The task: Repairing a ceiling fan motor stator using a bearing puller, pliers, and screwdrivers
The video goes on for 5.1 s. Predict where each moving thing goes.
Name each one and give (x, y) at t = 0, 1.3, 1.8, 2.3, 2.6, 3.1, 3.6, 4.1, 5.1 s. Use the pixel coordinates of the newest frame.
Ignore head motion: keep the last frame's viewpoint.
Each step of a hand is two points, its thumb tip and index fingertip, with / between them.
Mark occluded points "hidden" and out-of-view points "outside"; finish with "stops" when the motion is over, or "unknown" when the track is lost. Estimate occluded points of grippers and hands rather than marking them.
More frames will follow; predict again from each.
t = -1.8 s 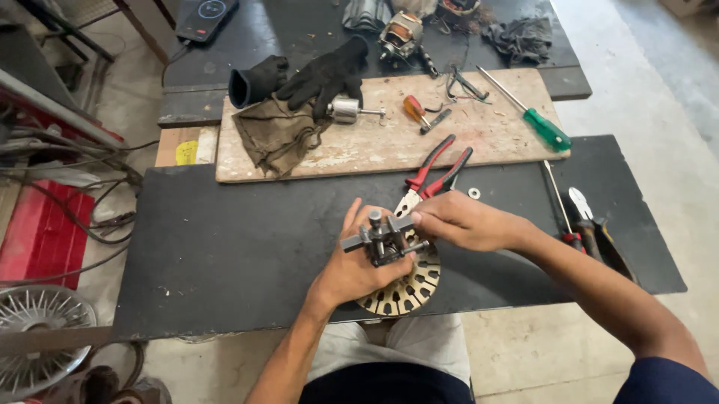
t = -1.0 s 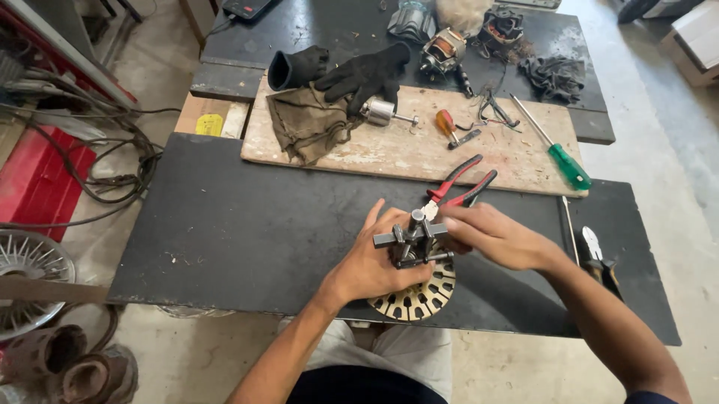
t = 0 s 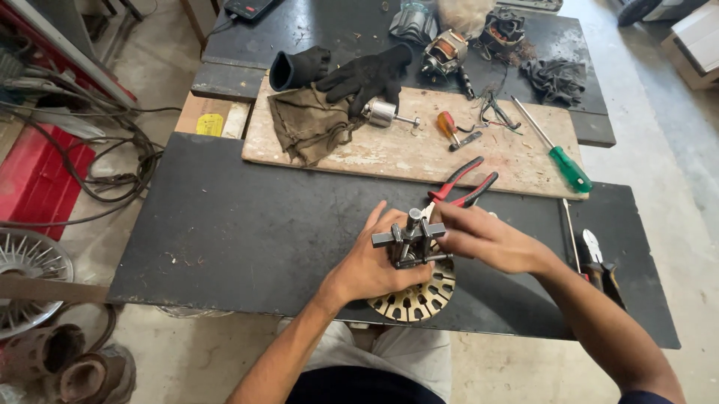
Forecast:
right hand: (432, 235)/(454, 251) (434, 240)/(437, 251) (435, 226)/(452, 259) (429, 238)/(445, 256) (446, 244)/(453, 258) (440, 246)/(464, 286) (437, 264)/(451, 280) (445, 259)/(452, 263) (438, 246)/(460, 285)

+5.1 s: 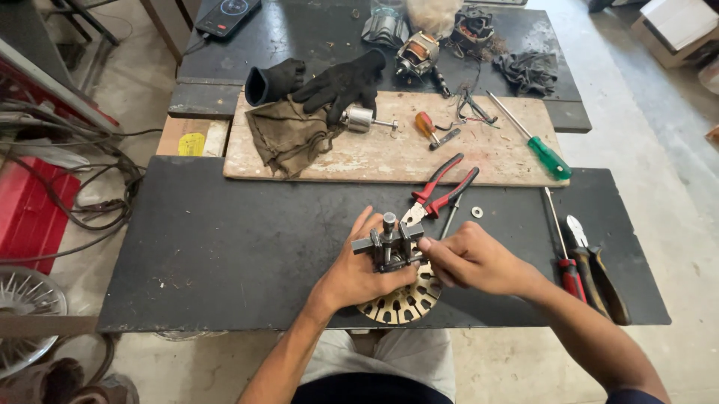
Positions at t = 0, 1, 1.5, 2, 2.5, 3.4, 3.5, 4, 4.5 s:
metal bearing puller: (390, 242) (391, 243) (388, 243) (388, 243) (388, 244) (387, 241) (391, 240) (395, 240) (391, 227)
green-handled screwdriver: (531, 139) (531, 139) (531, 139) (531, 139) (531, 139) (540, 146) (540, 142) (538, 280) (533, 272)
left hand: (423, 275)/(402, 246) (424, 275)/(403, 248) (422, 273)/(406, 252) (425, 275)/(404, 247) (422, 278)/(400, 248) (419, 270)/(415, 256) (423, 269)/(416, 259) (421, 268)/(412, 255) (416, 260)/(406, 261)
right hand: (421, 246)/(446, 282) (428, 257)/(434, 269) (426, 247)/(441, 288) (418, 244)/(421, 239) (423, 252)/(436, 273) (531, 170)/(546, 146) (523, 164)/(533, 138) (564, 309)/(571, 287) (567, 299)/(565, 286)

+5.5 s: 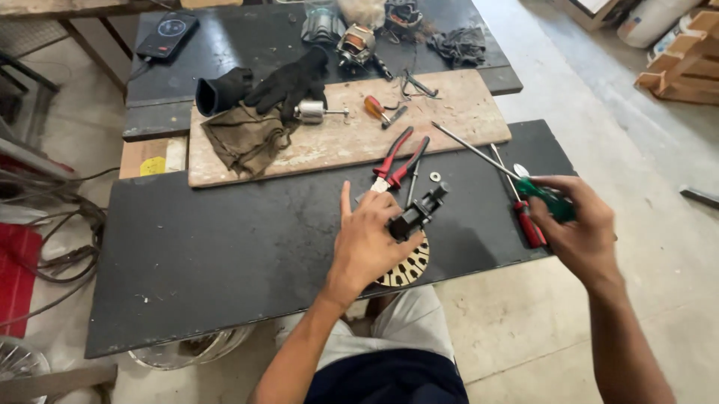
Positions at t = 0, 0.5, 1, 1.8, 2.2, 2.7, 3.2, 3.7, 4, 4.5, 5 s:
metal bearing puller: (413, 215) (394, 208) (398, 214) (398, 229) (396, 224) (395, 224) (400, 225) stops
green-handled screwdriver: (511, 175) (465, 183) (448, 216) (448, 216) (448, 216) (463, 193) (509, 185) (470, 156) (463, 146) (445, 141) (512, 201)
left hand: (427, 233)/(401, 232) (414, 238)/(390, 218) (412, 242)/(397, 205) (415, 247)/(398, 235) (416, 244)/(395, 220) (414, 244)/(391, 239) (416, 244)/(396, 240) (414, 247)/(402, 237) (417, 247)/(408, 235) (416, 250)/(405, 237) (415, 253)/(397, 241)
right hand: (535, 200)/(537, 182) (480, 199)/(480, 182) (451, 227)/(427, 190) (423, 210)/(444, 211) (434, 186)/(436, 165) (495, 216)/(497, 194) (545, 189)/(533, 174) (499, 146)/(482, 136) (491, 131)/(472, 119) (490, 105)/(437, 115) (545, 219)/(526, 186)

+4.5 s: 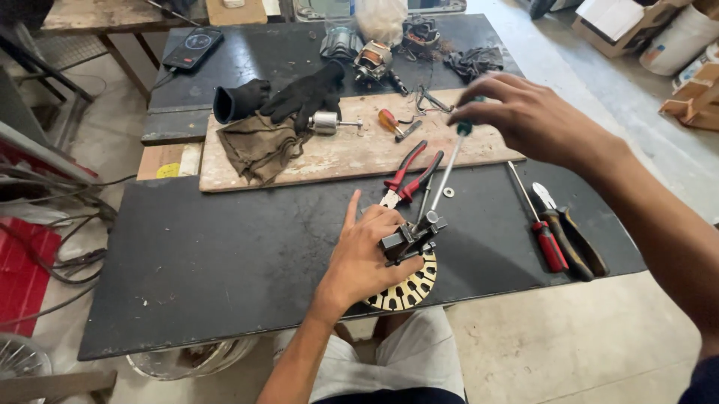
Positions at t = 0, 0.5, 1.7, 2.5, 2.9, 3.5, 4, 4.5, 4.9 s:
metal bearing puller: (412, 237) (407, 239) (407, 227) (395, 229) (394, 229) (398, 221) (399, 223) (393, 221) (410, 213)
green-handled screwdriver: (456, 148) (527, 214) (537, 242) (530, 339) (488, 397) (489, 403) outside (484, 373) (548, 260)
left hand: (422, 263)/(410, 248) (421, 265)/(402, 253) (442, 238)/(436, 239) (443, 228)/(420, 246) (448, 229)/(432, 218) (453, 224)/(436, 229) (453, 227)/(439, 227) (445, 214)/(427, 209) (440, 236)/(420, 205)
right hand: (505, 113)/(448, 122) (564, 236)/(543, 200) (561, 271)/(554, 248) outside outside outside outside outside (594, 314)/(579, 255)

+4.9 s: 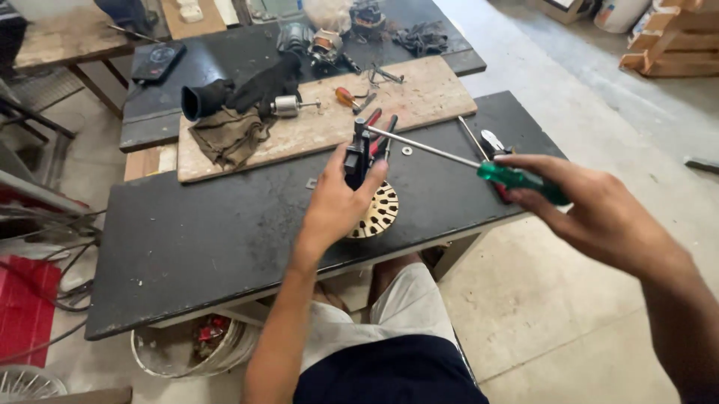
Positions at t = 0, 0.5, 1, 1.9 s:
metal bearing puller: (358, 154) (344, 149) (349, 151) (328, 153)
green-handled screwdriver: (469, 163) (448, 120) (465, 136) (446, 158)
left hand: (383, 165)/(369, 149) (356, 150)/(352, 154) (333, 156)/(347, 156) (314, 152)/(340, 157)
right hand: (516, 204)/(498, 158) (496, 133)/(474, 111) (518, 152)/(503, 124) (466, 179)/(468, 162)

